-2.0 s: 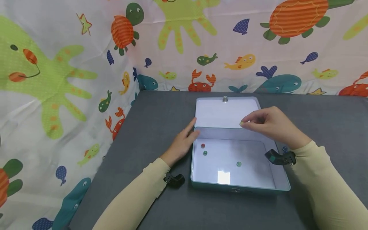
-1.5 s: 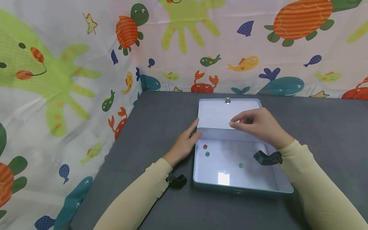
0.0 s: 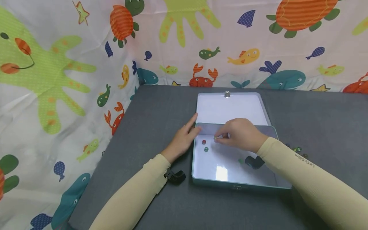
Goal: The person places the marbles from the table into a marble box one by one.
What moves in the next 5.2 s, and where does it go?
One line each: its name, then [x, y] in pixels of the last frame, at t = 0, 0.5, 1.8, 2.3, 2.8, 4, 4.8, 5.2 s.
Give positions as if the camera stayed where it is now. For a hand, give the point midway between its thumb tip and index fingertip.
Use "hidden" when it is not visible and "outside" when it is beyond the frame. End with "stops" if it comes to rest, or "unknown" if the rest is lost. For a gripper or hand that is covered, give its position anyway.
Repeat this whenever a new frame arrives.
yellow-green glass marble: [216, 138] [220, 157] stops
right hand: [217, 140] [218, 141] [219, 137] [223, 132] [227, 130] [252, 129] [273, 136] [281, 137]

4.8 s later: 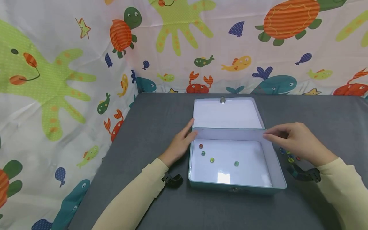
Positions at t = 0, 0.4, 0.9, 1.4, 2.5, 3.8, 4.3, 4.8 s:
blue glass marble: hidden [282, 148] [282, 148] [282, 147] [281, 145] [262, 124] [252, 122] [238, 120]
right hand: [265, 137] [273, 139] [280, 145] [282, 148] [280, 145] [264, 126] [253, 124] [238, 123]

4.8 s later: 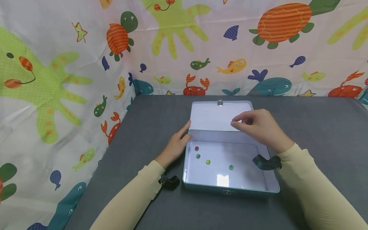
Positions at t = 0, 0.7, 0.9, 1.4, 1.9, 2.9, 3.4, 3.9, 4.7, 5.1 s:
blue glass marble: [232, 122] [216, 129] [215, 130] [209, 138] [209, 145] [212, 154] stops
right hand: [233, 125] [218, 131] [217, 132] [211, 140] [210, 146] [212, 150] [211, 149] [211, 146] [218, 139] [231, 137]

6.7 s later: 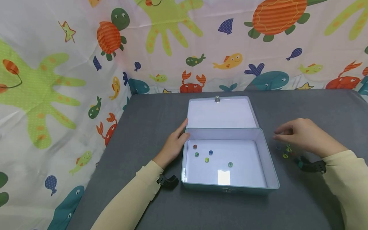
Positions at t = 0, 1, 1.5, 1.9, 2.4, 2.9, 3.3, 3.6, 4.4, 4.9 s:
blue glass marble: [278, 148] [277, 148] [277, 145] [276, 136] [270, 131] [264, 129] [260, 125] [252, 125] [229, 127] [218, 129]
right hand: [274, 137] [277, 149] [279, 145] [277, 137] [271, 134] [267, 131] [262, 129] [254, 128] [233, 129] [221, 132]

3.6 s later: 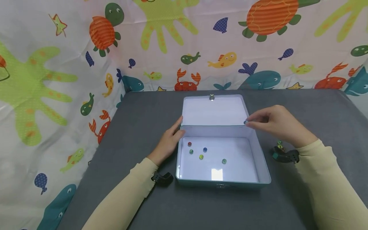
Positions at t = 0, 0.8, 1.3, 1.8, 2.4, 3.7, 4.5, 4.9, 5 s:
blue glass marble: [246, 122] [224, 124] [213, 126] [206, 128] [202, 133] [202, 152] stops
right hand: [248, 125] [227, 126] [216, 129] [209, 130] [207, 135] [207, 140] [207, 139] [206, 135] [207, 135]

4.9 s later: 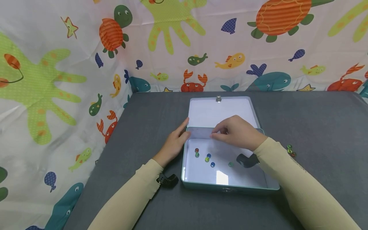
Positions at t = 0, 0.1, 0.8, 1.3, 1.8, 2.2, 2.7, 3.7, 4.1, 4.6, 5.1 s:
green glass marble: [290, 147] [290, 147] [290, 147] [290, 147] [290, 147] [290, 147] [290, 147] [290, 147] [290, 147] [288, 144] [288, 138]
right hand: [213, 138] [213, 137] [223, 132] [231, 132] [243, 132] [256, 134] [270, 136] [290, 145] [289, 147] [288, 146] [289, 140]

